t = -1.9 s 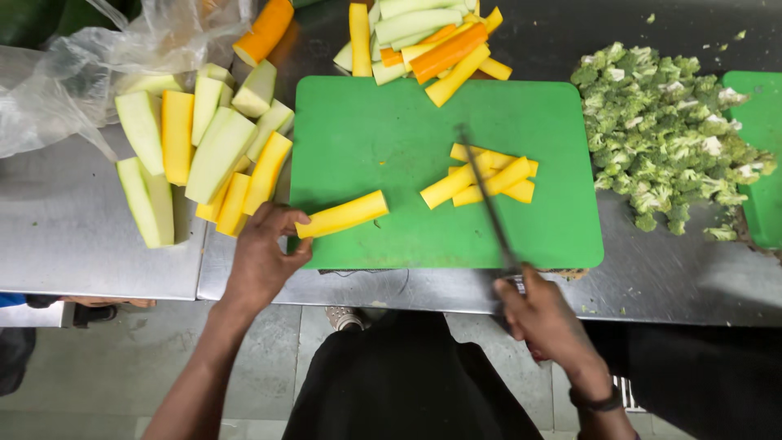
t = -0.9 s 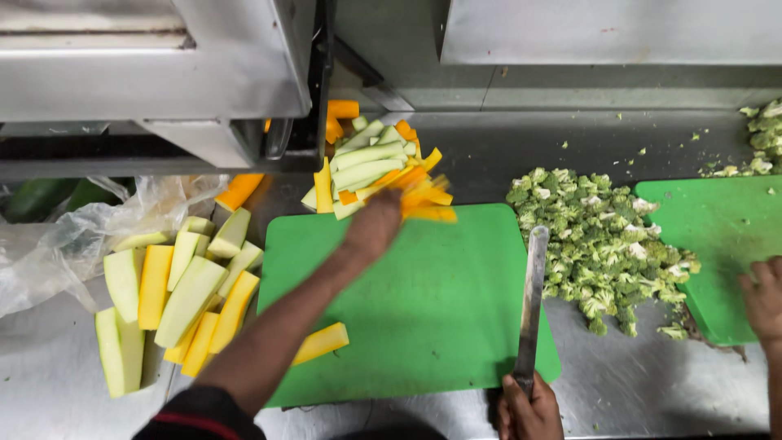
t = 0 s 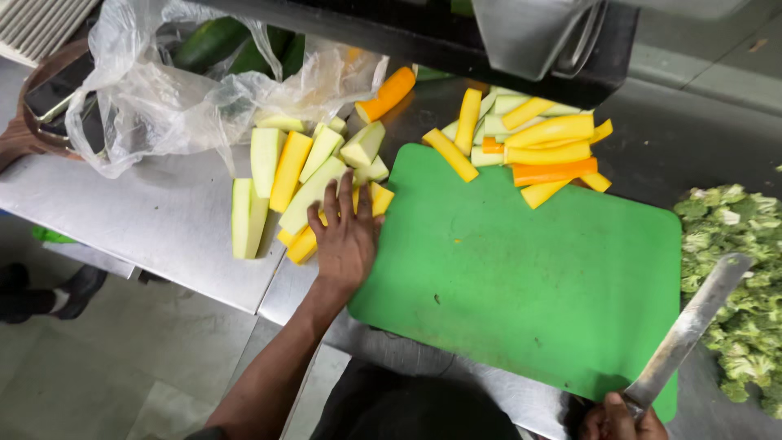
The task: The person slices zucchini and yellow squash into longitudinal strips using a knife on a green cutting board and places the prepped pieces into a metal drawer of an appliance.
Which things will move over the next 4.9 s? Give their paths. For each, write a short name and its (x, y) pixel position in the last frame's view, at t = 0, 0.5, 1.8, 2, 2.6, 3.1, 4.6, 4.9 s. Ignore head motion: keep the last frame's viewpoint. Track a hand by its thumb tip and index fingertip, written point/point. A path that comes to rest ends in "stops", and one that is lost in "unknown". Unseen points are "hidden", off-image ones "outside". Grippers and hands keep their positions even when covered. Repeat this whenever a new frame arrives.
long kitchen knife: (684, 332) (685, 329) (549, 298) (529, 295) (518, 282) (511, 269) (531, 303) (526, 298)
peeled yellow squash core: (374, 200) (383, 225) stops
yellow squash section: (386, 94) (382, 95) (497, 258) (494, 258) (492, 257) (492, 256) (487, 257) (485, 256)
left hand: (379, 221)/(359, 188) (406, 149)/(402, 105) (502, 273)/(513, 235) (502, 273)/(509, 244) (500, 270)/(505, 241) (497, 269)/(503, 243) (495, 261)/(506, 240) (491, 261)/(505, 242)
right hand: (610, 398)/(604, 382) (613, 383)/(622, 364) (535, 382)/(546, 405) (525, 392)/(548, 403) (514, 381)/(537, 397) (503, 357)/(522, 372) (526, 397)/(542, 415) (526, 405)/(552, 418)

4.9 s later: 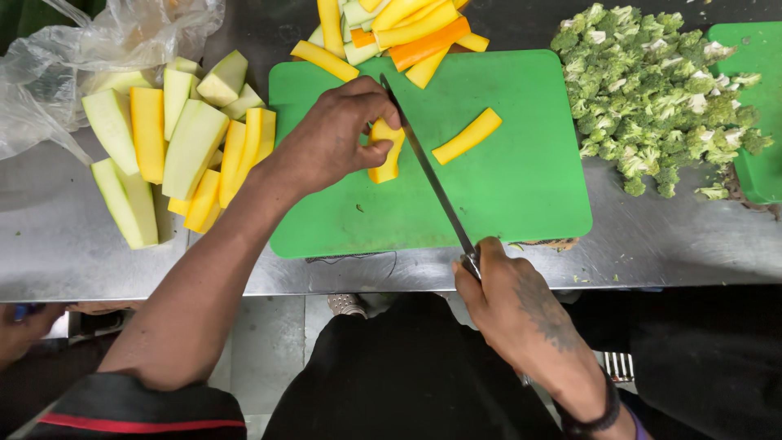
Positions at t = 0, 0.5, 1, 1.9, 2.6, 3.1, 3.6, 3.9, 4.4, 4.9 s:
long kitchen knife: (429, 171) (409, 155) (403, 160) (434, 201) (424, 183) (393, 147) (395, 168) (399, 186) (432, 192) (419, 169)
yellow squash section: (385, 149) (382, 146) (385, 143) (379, 154) (378, 148) (375, 152) (374, 153) (373, 151) (365, 151) (374, 146)
left hand: (387, 148)/(393, 123) (393, 145)/(393, 122) (392, 144)/(392, 120) (381, 156)/(393, 131) (386, 159)/(382, 131) (387, 158)/(380, 133) (385, 159)/(378, 133) (381, 157)/(377, 132) (378, 165)/(372, 127) (376, 147)/(374, 123)
right hand: (455, 267)/(481, 269) (422, 232)/(444, 241) (409, 231)/(426, 240) (455, 263)/(467, 276) (452, 275)/(480, 276) (413, 227)/(436, 237) (412, 238)/(431, 243) (418, 254)/(438, 255) (456, 265)/(469, 278) (456, 264)/(482, 258)

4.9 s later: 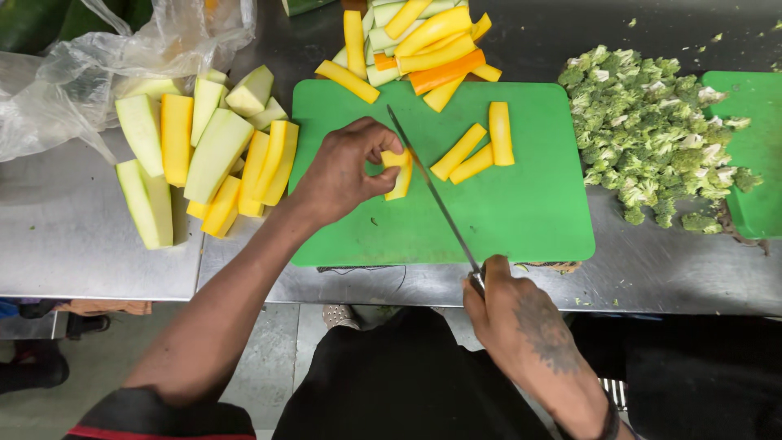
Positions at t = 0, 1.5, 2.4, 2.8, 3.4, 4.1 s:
long kitchen knife: (435, 196) (409, 200) (541, 185) (570, 191) (568, 205) (548, 215)
yellow squash section: (396, 172) (396, 176) (334, 170) (193, 110) (188, 132) (188, 132)
bunch of yellow squash strips: (479, 147) (479, 147) (479, 147) (479, 147) (524, 140) (452, 22)
left hand: (395, 173)/(395, 151) (394, 176)/(390, 157) (329, 199)/(313, 168) (211, 137)/(163, 103) (511, 171)/(507, 125) (449, 22)/outside
right hand: (467, 287)/(492, 282) (425, 276)/(440, 281) (512, 261)/(517, 274) (534, 262)/(530, 277) (532, 271)/(527, 271) (520, 282)/(518, 274)

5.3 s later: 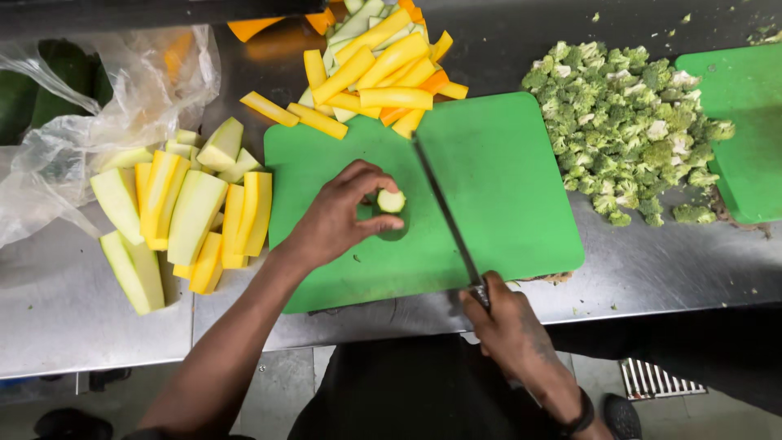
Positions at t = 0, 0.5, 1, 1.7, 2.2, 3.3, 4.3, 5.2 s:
long kitchen knife: (447, 218) (421, 233) (406, 222) (403, 229) (443, 242) (406, 217) (420, 234) (399, 219)
green zucchini section: (390, 213) (385, 224) (384, 223) (380, 228) (385, 232) (376, 237) (369, 244) (358, 236)
left hand: (400, 230)/(390, 182) (397, 223)/(388, 196) (392, 222)/(384, 197) (391, 226)/(379, 200) (403, 227)/(392, 185) (391, 226)/(389, 203) (389, 233)/(385, 208) (388, 229)/(382, 210)
right hand: (464, 297)/(476, 302) (455, 325)/(477, 322) (433, 301)/(453, 298) (430, 304)/(446, 309) (456, 310)/(471, 326) (433, 300)/(455, 299) (454, 317)/(474, 313) (432, 292)/(452, 293)

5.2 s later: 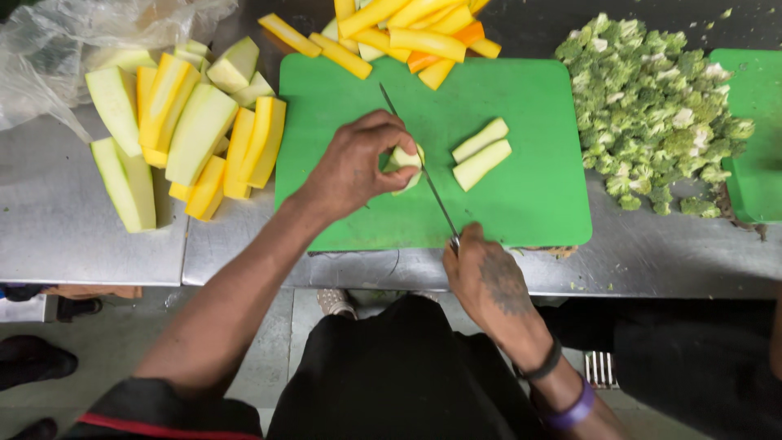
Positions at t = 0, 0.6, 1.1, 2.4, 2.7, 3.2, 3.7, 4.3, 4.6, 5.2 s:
long kitchen knife: (422, 169) (424, 195) (446, 182) (404, 158) (404, 163) (415, 200) (519, 167) (579, 152) (583, 157) (594, 162)
green zucchini section: (404, 165) (403, 166) (397, 168) (392, 166) (392, 167) (390, 173) (364, 183) (103, 53) (121, 67) (153, 92)
bunch of pale green zucchini strips: (481, 154) (481, 154) (481, 154) (481, 154) (481, 154) (481, 154) (481, 154) (481, 154) (481, 154) (519, 142)
left hand: (412, 176)/(409, 154) (409, 174)/(406, 152) (400, 173)/(398, 147) (394, 172)/(390, 153) (394, 172)/(387, 154) (385, 174)/(378, 154) (357, 207)/(342, 159) (142, 74)/(62, 28) (188, 75)/(124, 33) (487, 163)/(487, 134)
right hand: (447, 247)/(467, 250) (439, 262)/(460, 255) (469, 259)/(485, 262) (429, 236)/(450, 229) (428, 246)/(447, 249) (432, 271)/(447, 274) (510, 239)/(514, 251) (549, 224)/(545, 237) (548, 231)/(550, 252) (557, 232)/(553, 248)

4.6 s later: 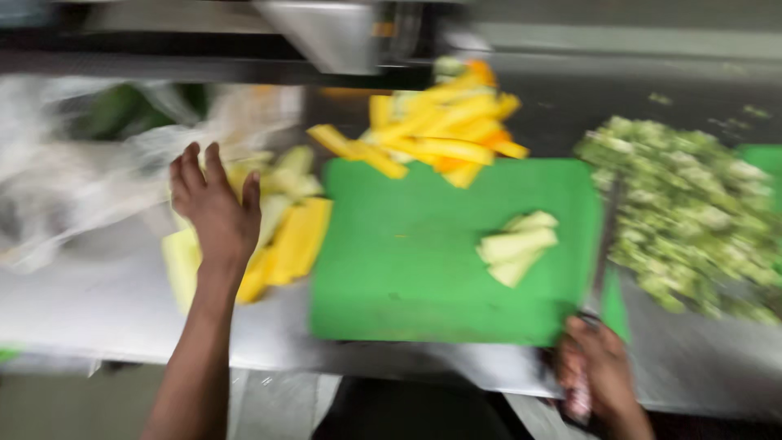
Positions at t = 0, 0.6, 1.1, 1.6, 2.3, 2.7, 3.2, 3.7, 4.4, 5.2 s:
long kitchen knife: (604, 251) (615, 256) (603, 274) (621, 271) (583, 262) (501, 306) (502, 272) (485, 271) (469, 234) (467, 262)
green zucchini section: (205, 173) (226, 190) stops
bunch of pale green zucchini strips: (518, 247) (536, 235) (419, 144) stops
yellow squash section: hidden hidden hidden hidden (467, 200) (495, 247) (481, 257) (478, 252) stops
left hand: (254, 178)/(213, 150) (508, 251)/(507, 224) (445, 92)/(433, 47) (415, 110)/(407, 80) (468, 225)/(459, 178) (485, 270)/(485, 227) (474, 270)/(472, 244) (471, 264)/(467, 233) (467, 261)/(467, 232) (465, 258)/(463, 230)
right hand: (573, 323)/(577, 346) (582, 325)/(579, 342) (568, 343)/(567, 344) (589, 342)/(582, 353) (557, 334)/(558, 343) (515, 382)/(508, 357) (512, 358)/(530, 348) (501, 371)/(524, 380) (476, 320)/(493, 331) (475, 341)/(492, 350)

